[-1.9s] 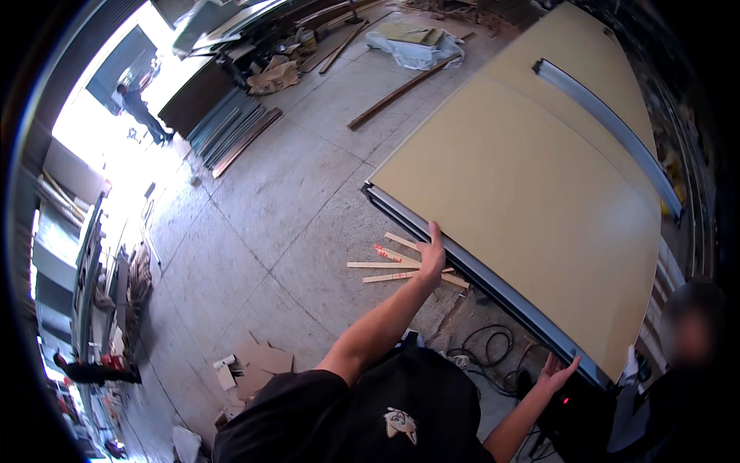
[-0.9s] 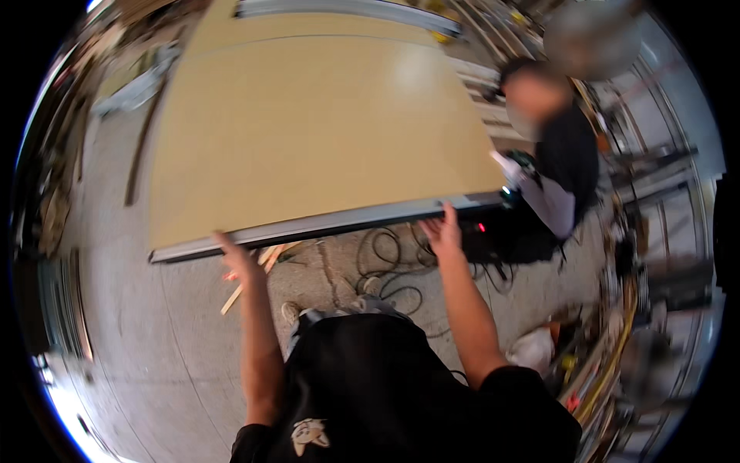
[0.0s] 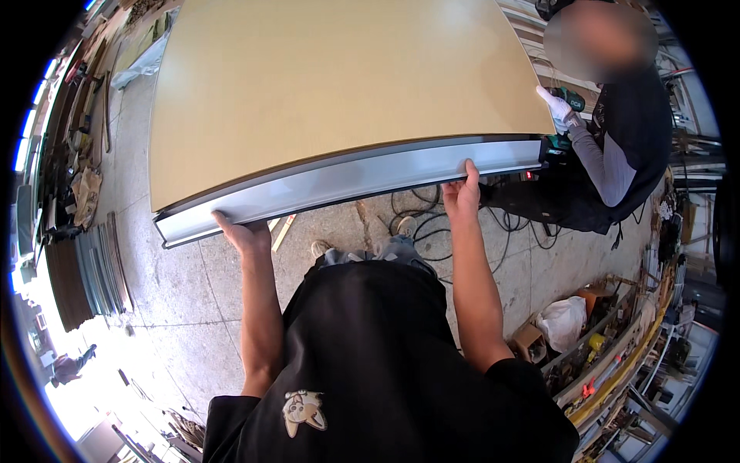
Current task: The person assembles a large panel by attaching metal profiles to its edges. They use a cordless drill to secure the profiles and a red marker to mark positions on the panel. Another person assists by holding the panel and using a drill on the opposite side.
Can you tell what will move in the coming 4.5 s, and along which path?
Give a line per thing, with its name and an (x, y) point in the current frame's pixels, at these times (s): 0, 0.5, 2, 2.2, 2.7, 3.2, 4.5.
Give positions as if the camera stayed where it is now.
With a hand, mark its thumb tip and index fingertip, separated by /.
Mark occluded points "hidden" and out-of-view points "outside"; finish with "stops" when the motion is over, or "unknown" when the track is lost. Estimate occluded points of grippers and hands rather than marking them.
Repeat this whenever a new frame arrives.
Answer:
silver metal profile with black end caps: (347, 178) (375, 166) (355, 146) (341, 145) (330, 144) (328, 143) (331, 135)
red carpenter pencil: hidden hidden (534, 183) (529, 177) (520, 165) (518, 165) (513, 158)
left hand: (213, 211)/(227, 193) (282, 182)/(295, 174) (228, 184)/(252, 171) (224, 188)/(248, 176) (216, 187)/(243, 178) (216, 189)/(244, 180) (214, 178)/(241, 177)
right hand: (470, 161)/(463, 160) (460, 157)/(453, 160) (529, 175)/(529, 167) (524, 164)/(524, 161) (512, 152)/(514, 151) (511, 152)/(513, 152) (507, 151)/(508, 151)

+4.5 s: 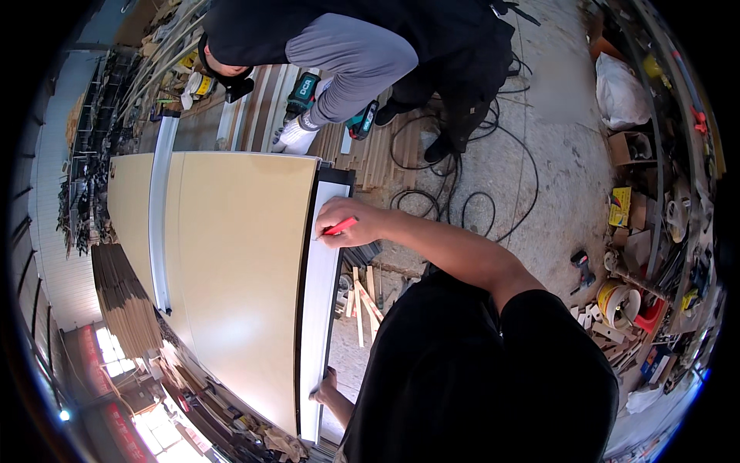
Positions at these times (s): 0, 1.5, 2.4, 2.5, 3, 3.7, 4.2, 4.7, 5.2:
silver metal profile with black end caps: (318, 301) (327, 348) (325, 348) (325, 348) (328, 348) (326, 352) (315, 358) (306, 368) (304, 370)
red carpenter pencil: (336, 228) (327, 342) (328, 343) (328, 344) (328, 346) (328, 341) (308, 409) stops
left hand: (302, 397)/(314, 378) (319, 386)/(314, 363) unknown
right hand: (324, 240)/(326, 236) (314, 348)/(312, 345) (314, 348)/(312, 345) (314, 349)/(311, 346) (315, 350)/(312, 349) (315, 347)/(315, 344) (306, 415)/(304, 412) stops

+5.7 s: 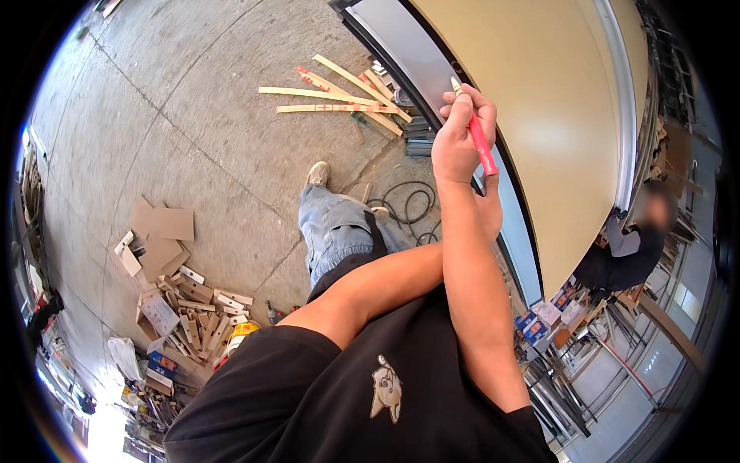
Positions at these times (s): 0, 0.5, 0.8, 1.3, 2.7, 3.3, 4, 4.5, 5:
silver metal profile with black end caps: (497, 162) (497, 168) (501, 166) (464, 148) (623, 281) (559, 207) (540, 197) stops
red carpenter pencil: (475, 127) (485, 129) (487, 126) (504, 166) (584, 354) (557, 292) (541, 273) (537, 254) (539, 252)
left hand: (497, 169)/(456, 164) (499, 167)/(460, 162) (500, 162)/(461, 159) (493, 166)/(463, 165) (645, 340)/(633, 284) (586, 254)/(580, 212) (508, 166)/(547, 170) (512, 165)/(548, 170) (515, 166)/(548, 171)
right hand: (466, 96)/(463, 91) (473, 99)/(468, 92) (475, 97)/(469, 90) (504, 135)/(493, 119) (584, 322)/(605, 349) (560, 270)/(571, 284) (547, 252)/(554, 247) (548, 228)/(553, 230) (547, 227)/(551, 231)

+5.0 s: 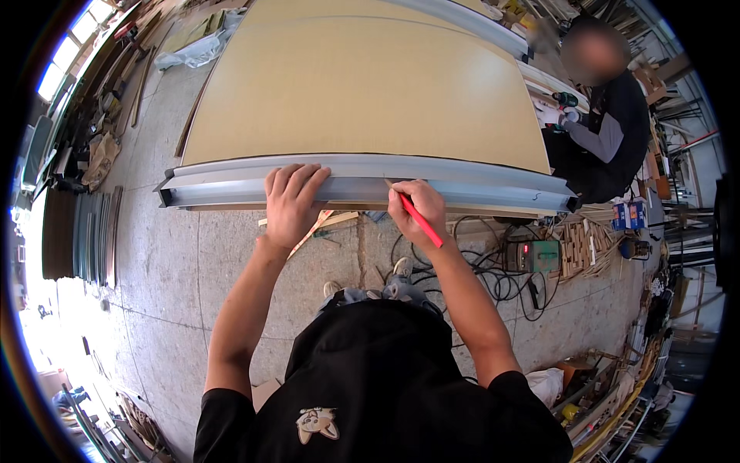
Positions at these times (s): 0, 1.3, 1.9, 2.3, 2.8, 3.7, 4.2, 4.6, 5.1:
silver metal profile with black end caps: (364, 182) (372, 181) (390, 180) (416, 182) (414, 186) (413, 186) (414, 188) (418, 190) (353, 182)
red carpenter pencil: (415, 214) (414, 218) (439, 230) (549, 229) (549, 223) (549, 222) (550, 222) (552, 221) (489, 228)
left hand: (317, 196)/(325, 170) (316, 198)/(323, 173) (307, 202)/(316, 173) (302, 200)/(308, 171) (297, 201)/(299, 174) (299, 200)/(297, 174) (298, 201)/(296, 173) (304, 200)/(299, 174) (314, 205)/(317, 174)
right hand: (393, 191)/(398, 189) (391, 197)/(395, 197) (419, 209)/(424, 209) (537, 214)/(539, 211) (537, 208)/(538, 206) (534, 208)/(539, 205) (535, 207)/(539, 205) (537, 207)/(541, 205) (472, 221)/(480, 214)

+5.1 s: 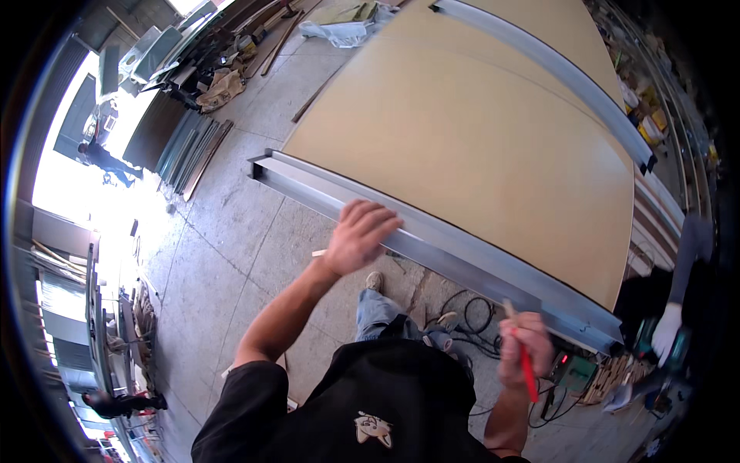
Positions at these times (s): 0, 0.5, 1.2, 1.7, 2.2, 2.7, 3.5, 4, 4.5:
silver metal profile with black end caps: (434, 243) (409, 219) (377, 213) (379, 215) (378, 214) (368, 210) (455, 205) (429, 200) (431, 193)
red carpenter pencil: (523, 353) (371, 249) (316, 237) (314, 234) (319, 234) (320, 231) (483, 214) (475, 206) (480, 199)
left hand: (389, 246)/(404, 222) (293, 181)/(288, 140) (286, 197)/(290, 176) (287, 196)/(290, 175) (290, 196)/(289, 174) (289, 195)/(288, 172) (390, 223)/(364, 198) (424, 306)/(407, 298) (401, 349)/(389, 346)
right hand: (513, 339)/(523, 337) (362, 236)/(365, 226) (320, 220)/(315, 213) (316, 214)/(314, 210) (318, 215)/(316, 211) (318, 211)/(316, 208) (461, 224)/(473, 189) (448, 220)/(459, 190) (452, 214)/(467, 183)

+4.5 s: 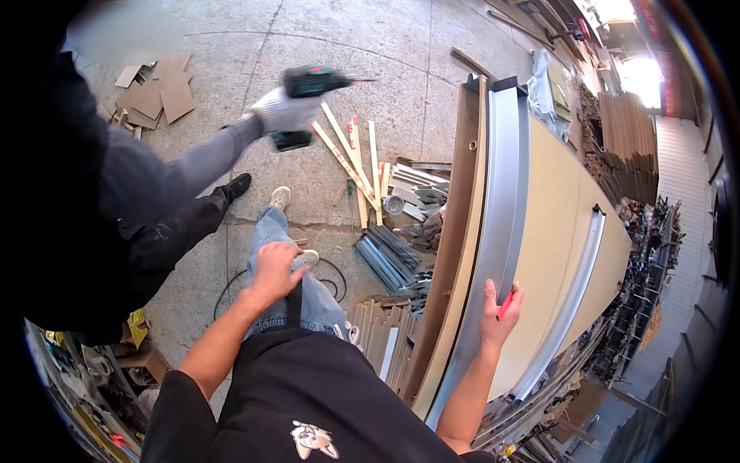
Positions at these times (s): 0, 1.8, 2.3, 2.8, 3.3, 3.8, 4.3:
silver metal profile with black end caps: (497, 255) (533, 220) (491, 132) (479, 247) (471, 264) (475, 301) (469, 322)
red carpenter pencil: (506, 302) hidden hidden (483, 305) (474, 314) (399, 290) hidden
left hand: (305, 269)/(299, 254) (260, 259)/(252, 263) (244, 220)/(237, 223) (271, 188)/(265, 194) (498, 61)/(494, 61) (484, 164)/(516, 186) (489, 198)/(509, 209)
right hand: (491, 283)/(510, 283) (500, 309)/(514, 308) (475, 275)/(488, 272) (462, 288)/(484, 288) (461, 295)/(483, 301) (417, 273)/(418, 303) (215, 175)/(205, 163)

